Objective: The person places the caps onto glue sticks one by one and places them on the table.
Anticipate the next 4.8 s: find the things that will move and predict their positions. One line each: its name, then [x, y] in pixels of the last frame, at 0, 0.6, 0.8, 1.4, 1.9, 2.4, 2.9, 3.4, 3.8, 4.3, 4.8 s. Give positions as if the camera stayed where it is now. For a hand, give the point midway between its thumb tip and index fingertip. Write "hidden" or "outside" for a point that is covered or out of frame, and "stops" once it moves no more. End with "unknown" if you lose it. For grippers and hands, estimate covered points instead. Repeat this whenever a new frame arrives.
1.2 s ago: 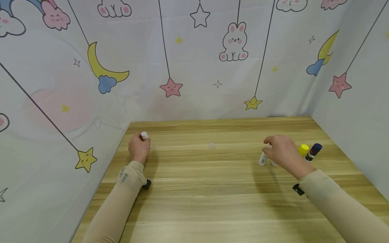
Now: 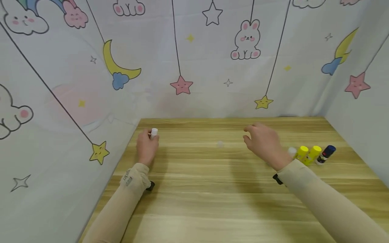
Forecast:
white glue stick: [154, 134] [158, 134] [159, 134] [164, 136] [170, 139] [175, 140] [177, 140] [178, 139] [181, 139] [186, 138] [192, 137]
clear glue stick cap: [220, 144] [220, 144] [220, 144] [220, 145] [220, 146] [224, 147] [226, 143] [227, 140] [229, 138] stops
left hand: [154, 133] [158, 133] [159, 134] [165, 136] [171, 138] [175, 139] [177, 140] [178, 139] [181, 139] [186, 137] [192, 137]
right hand: [240, 135] [224, 136] [221, 137] [213, 142] [217, 146] [220, 145] [220, 143] [220, 141] [222, 139] stops

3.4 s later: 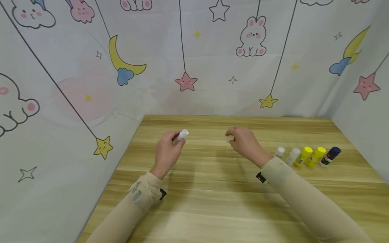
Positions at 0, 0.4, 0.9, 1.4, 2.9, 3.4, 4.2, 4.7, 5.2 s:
white glue stick: [181, 136] [184, 136] [189, 135] [195, 135] [210, 142] [211, 143] [211, 143] [213, 145] [217, 149]
clear glue stick cap: [230, 138] [232, 136] [232, 135] [230, 135] [221, 138] [221, 138] [219, 141] [218, 143] [222, 147]
left hand: [181, 136] [184, 136] [189, 134] [194, 135] [210, 143] [210, 143] [211, 144] [213, 145] [217, 149]
right hand: [223, 139] [225, 137] [225, 135] [224, 135] [217, 138] [216, 138] [215, 139] [215, 140] [218, 145]

